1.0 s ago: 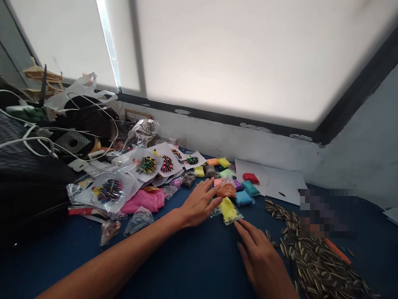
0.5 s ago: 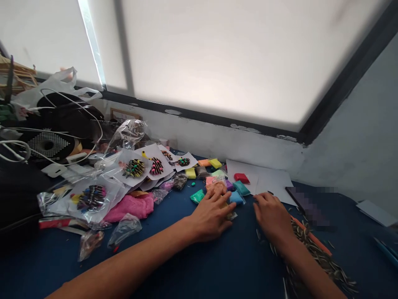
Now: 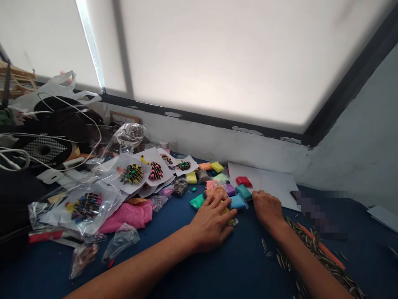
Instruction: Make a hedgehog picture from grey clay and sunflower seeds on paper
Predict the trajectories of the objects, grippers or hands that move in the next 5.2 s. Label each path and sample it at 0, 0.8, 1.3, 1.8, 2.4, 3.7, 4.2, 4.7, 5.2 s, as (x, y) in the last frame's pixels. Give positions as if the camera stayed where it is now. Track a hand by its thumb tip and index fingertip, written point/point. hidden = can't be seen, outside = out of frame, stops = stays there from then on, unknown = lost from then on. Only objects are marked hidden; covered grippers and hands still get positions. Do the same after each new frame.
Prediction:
small white paper sheet: (245, 181) (247, 183) (254, 191) (269, 221) (250, 281) (228, 295) (226, 298) stops
green clay packet: (197, 201) (197, 201) (197, 201) (197, 201) (197, 201) (197, 201) (197, 201) (212, 205) (233, 253)
right hand: (248, 203)/(251, 195) (250, 205)/(253, 196) (259, 191)/(264, 184) (251, 255)/(240, 244) (259, 245)/(259, 262) (226, 276)/(226, 248) (224, 275)/(227, 242) (226, 273)/(227, 240) (251, 254)/(243, 257)

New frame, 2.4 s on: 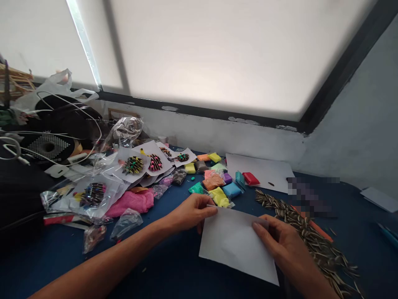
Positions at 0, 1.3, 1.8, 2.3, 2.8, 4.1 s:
small white paper sheet: (238, 243) (219, 254) stops
green clay packet: (198, 189) (198, 189) (198, 189) (209, 191) (229, 229) (232, 218)
left hand: (221, 213)/(219, 216) (216, 235)/(220, 237) (205, 209)/(215, 209) (215, 180)/(221, 186) (236, 247)/(236, 232) (234, 227)/(235, 215)
right hand: (251, 220)/(252, 236) (222, 249)/(222, 227) (221, 249)/(224, 223) (222, 247)/(224, 221) (242, 226)/(237, 231) (241, 224)/(247, 245)

